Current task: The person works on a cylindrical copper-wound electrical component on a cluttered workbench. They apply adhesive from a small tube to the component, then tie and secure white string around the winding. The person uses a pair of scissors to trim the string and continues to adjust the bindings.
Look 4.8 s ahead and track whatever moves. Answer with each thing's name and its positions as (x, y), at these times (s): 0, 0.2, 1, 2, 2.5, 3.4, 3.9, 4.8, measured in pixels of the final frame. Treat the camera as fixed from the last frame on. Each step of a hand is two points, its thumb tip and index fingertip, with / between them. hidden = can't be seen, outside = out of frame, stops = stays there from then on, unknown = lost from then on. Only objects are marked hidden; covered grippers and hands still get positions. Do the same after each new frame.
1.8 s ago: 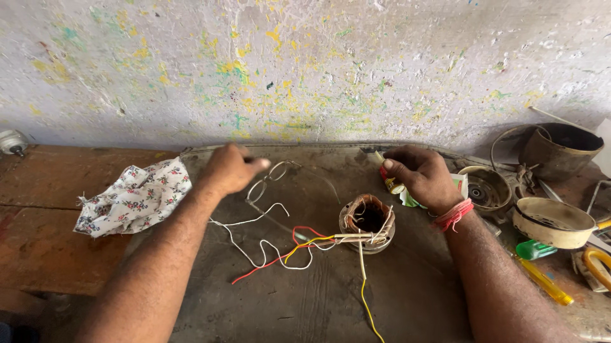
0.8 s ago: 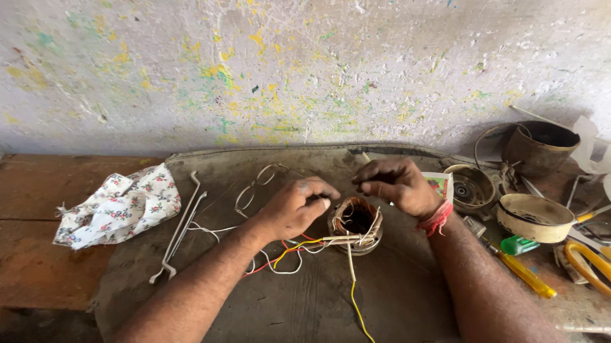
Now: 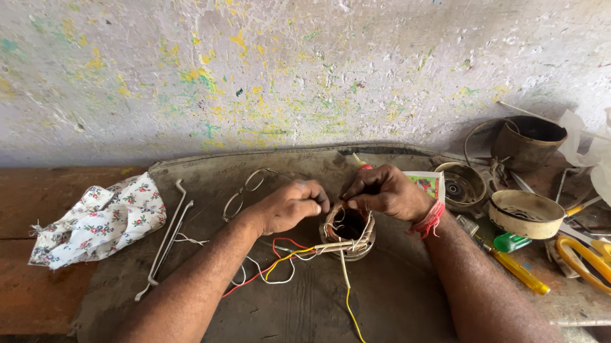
white binding string: (338, 213) (338, 213) (338, 213) (334, 216) (337, 214) (340, 218) (366, 204) (350, 218)
left hand: (318, 211)/(326, 212) (322, 206)/(323, 209) (329, 217)/(324, 214) (322, 214)/(323, 210) (325, 215)/(324, 209) (320, 218)/(323, 210) (323, 215)/(324, 212) (320, 224)/(325, 219)
right hand: (353, 205)/(349, 203) (352, 205)/(348, 202) (351, 205)/(345, 201) (348, 219)/(338, 204) (353, 212)/(345, 205) (371, 210)/(368, 205) (430, 149)/(426, 154) (359, 208)/(352, 191)

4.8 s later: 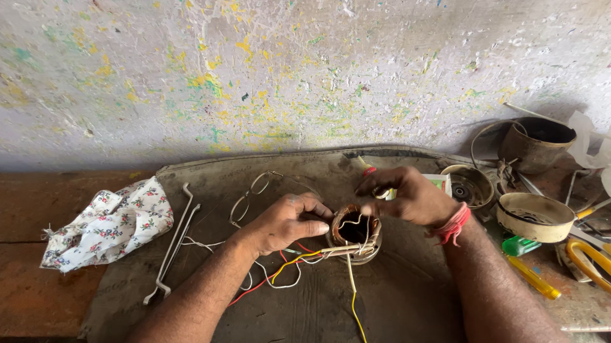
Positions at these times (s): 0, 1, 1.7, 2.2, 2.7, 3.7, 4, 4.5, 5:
left hand: (325, 228)/(330, 223) (334, 229)/(328, 221) (336, 226)/(333, 223) (335, 222)/(331, 223) (325, 223)/(327, 217) (329, 215)/(325, 210) (324, 211)/(330, 202) (328, 213)/(328, 221) (327, 216)/(329, 213)
right hand: (364, 212)/(357, 195) (355, 216)/(351, 208) stops

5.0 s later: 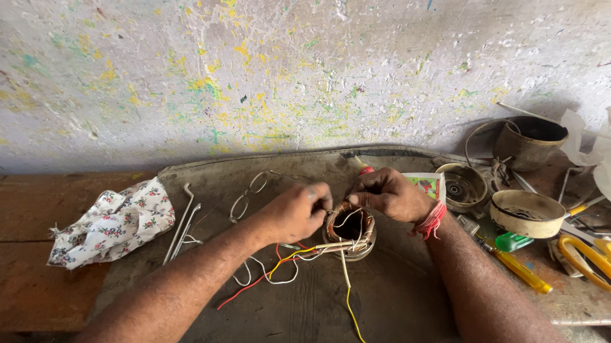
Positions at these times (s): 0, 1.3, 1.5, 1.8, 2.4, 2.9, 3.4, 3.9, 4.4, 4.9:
white binding string: (344, 217) (322, 197) (323, 194) (336, 193) (358, 192) (351, 187) (360, 188) (351, 189) (346, 213) (346, 210)
left hand: (324, 213)/(327, 210) (304, 184)/(309, 186) (315, 168)/(312, 162) (382, 187)/(389, 182) (330, 214)/(336, 206) (333, 216)/(336, 206) (322, 202)/(334, 195) (328, 200)/(328, 199) (326, 205)/(333, 198) (338, 198)/(332, 203)
right hand: (353, 200)/(351, 204) (355, 202)/(349, 204) (352, 201)/(348, 202) (363, 206)/(358, 177) (426, 134)/(424, 133) (390, 147)/(388, 141) (402, 140)/(392, 139) (433, 144)/(388, 146) (424, 149)/(381, 148) (375, 172)/(355, 170)

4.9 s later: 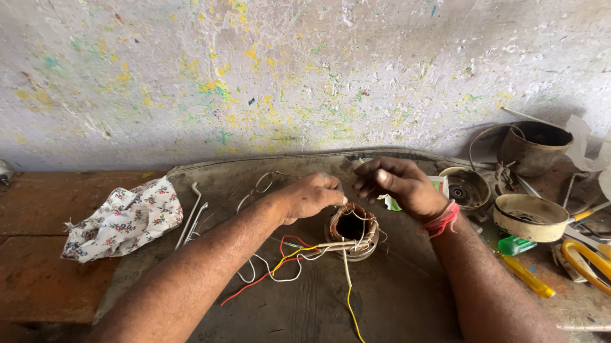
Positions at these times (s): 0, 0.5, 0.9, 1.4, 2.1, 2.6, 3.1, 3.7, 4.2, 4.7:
white binding string: (350, 212) (344, 210) (346, 202) (344, 196) (348, 209) (364, 225) (363, 229) (363, 226) (356, 211) (357, 211)
left hand: (343, 201)/(336, 206) (337, 214)/(324, 209) (349, 186)/(342, 196) (347, 181)/(335, 186) (327, 240)/(328, 223) (350, 225)/(336, 172) (346, 222)/(342, 166) (347, 220)/(336, 159) stops
right hand: (380, 175)/(360, 173) (362, 212)/(352, 200) (362, 212)/(350, 201) (359, 209)/(349, 201) (360, 208)/(355, 205) (359, 193)/(351, 192) (355, 179)/(342, 186) (358, 175)/(352, 179) (361, 207)/(349, 200) (359, 206)/(352, 200)

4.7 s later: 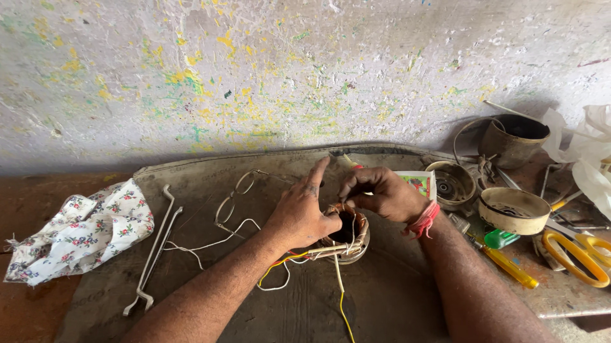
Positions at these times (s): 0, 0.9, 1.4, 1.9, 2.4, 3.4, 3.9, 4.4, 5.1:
white binding string: (346, 210) (344, 209) (345, 203) (355, 195) (360, 198) (325, 186) (356, 222) (356, 225) (347, 212)
left hand: (336, 220)/(322, 157) (337, 220)/(322, 152) (338, 220)/(324, 154) (338, 218)/(326, 155) (339, 221)/(327, 161) (274, 151)/(253, 128) (339, 220)/(337, 161) (335, 220)/(337, 162) (333, 219)/(339, 163)
right hand: (348, 205)/(340, 199) (343, 207)/(332, 202) (351, 195)/(345, 188) (363, 173)/(373, 152) (373, 164)/(360, 149) (368, 194)/(355, 182) (370, 202)/(364, 192) (367, 204)/(354, 190) (356, 208)/(350, 199)

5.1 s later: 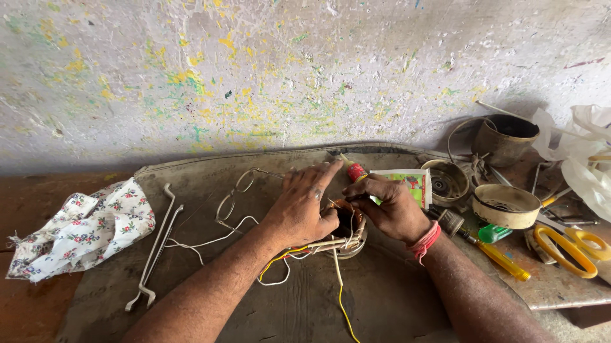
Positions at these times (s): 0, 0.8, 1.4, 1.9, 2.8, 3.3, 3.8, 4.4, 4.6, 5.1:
white binding string: (344, 207) (376, 211) (359, 210) (334, 157) (359, 229) (358, 230) (367, 218) (362, 225) (364, 224) (362, 217)
left hand: (331, 214)/(336, 158) (333, 212)/(336, 158) (334, 212)/(338, 159) (337, 203)/(345, 196) (338, 215)/(346, 172) stops
right hand: (352, 203)/(347, 194) (399, 221)/(397, 209) (375, 180)/(376, 176) (363, 111)/(356, 84) (369, 229)/(376, 202) (368, 228)/(374, 204) (380, 214)/(386, 197) (369, 213)/(377, 204) (375, 213)/(385, 199) (371, 210)/(370, 207)

